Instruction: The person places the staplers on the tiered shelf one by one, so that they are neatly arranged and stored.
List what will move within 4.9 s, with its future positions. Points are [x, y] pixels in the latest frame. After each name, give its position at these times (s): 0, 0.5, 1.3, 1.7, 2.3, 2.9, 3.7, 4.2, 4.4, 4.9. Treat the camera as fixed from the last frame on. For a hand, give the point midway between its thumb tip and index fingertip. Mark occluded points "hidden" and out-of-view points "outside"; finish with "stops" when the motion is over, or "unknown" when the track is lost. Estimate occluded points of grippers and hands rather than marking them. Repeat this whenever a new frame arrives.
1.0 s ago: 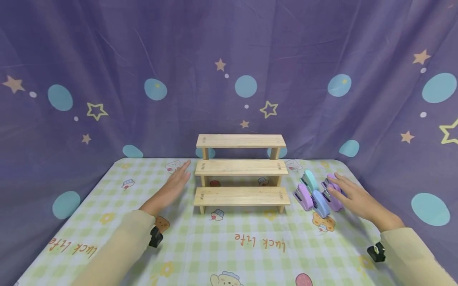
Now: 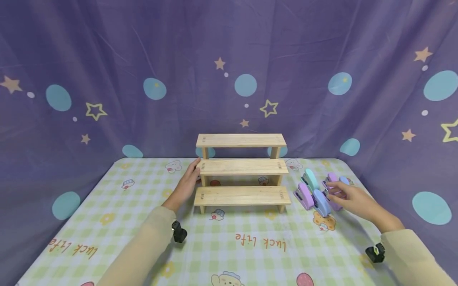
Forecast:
light blue stapler: [321, 203] [321, 203] [320, 203] [321, 203] [320, 186] [305, 167] [261, 147] [243, 137] [236, 134] [228, 131]
right hand: [321, 191] [316, 200] [319, 208] [320, 207] [319, 191] [302, 170] [259, 151] [240, 140] [232, 137] [224, 134]

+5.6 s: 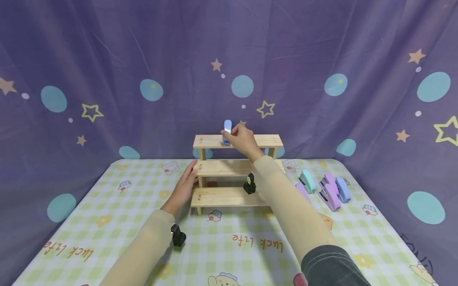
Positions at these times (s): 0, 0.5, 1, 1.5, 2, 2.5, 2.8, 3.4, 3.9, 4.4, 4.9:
right hand: [222, 134] [221, 134] [222, 131] [231, 134] [251, 141] [273, 154] [283, 161] [292, 182] [297, 195] stops

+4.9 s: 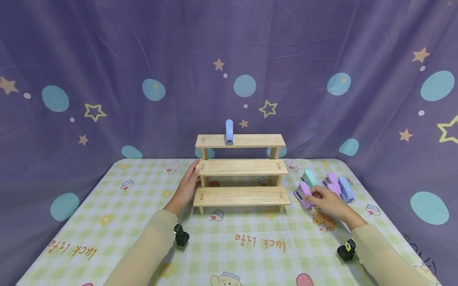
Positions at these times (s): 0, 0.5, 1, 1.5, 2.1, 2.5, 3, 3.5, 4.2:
purple stapler: [304, 195] [306, 183] [305, 163] [289, 150] [266, 138] [258, 133] [253, 132] stops
right hand: [300, 196] [303, 184] [302, 167] [285, 154] [262, 141] [255, 135] [248, 134] stops

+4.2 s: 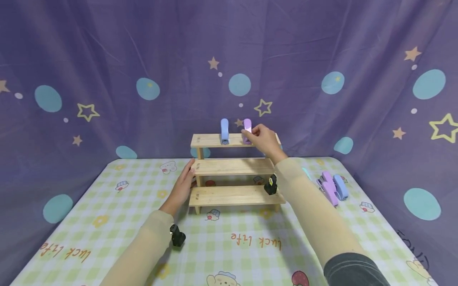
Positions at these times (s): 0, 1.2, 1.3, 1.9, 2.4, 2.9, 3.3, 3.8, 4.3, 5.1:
right hand: [242, 133] [246, 134] [249, 134] [271, 144] [291, 154] [300, 165] [302, 172] [301, 177] [300, 179] [303, 174]

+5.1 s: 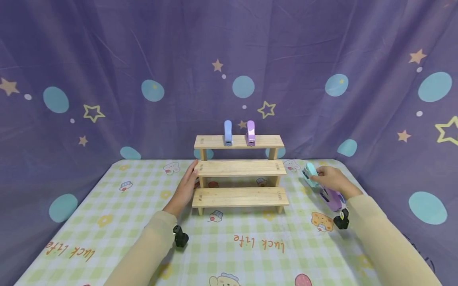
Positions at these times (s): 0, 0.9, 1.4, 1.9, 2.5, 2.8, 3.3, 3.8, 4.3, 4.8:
mint green stapler: [311, 175] [304, 163] [288, 162] [268, 162] [243, 163] [236, 162] [230, 162] stops
right hand: [306, 176] [300, 164] [285, 164] [264, 164] [240, 166] [232, 165] [225, 165] stops

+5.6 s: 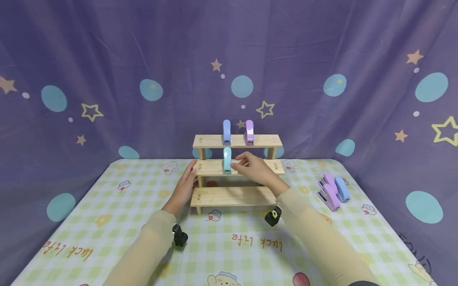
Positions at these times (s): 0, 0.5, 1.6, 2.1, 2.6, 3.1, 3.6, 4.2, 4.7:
right hand: [228, 162] [245, 165] [303, 175] [324, 188] [329, 196] stops

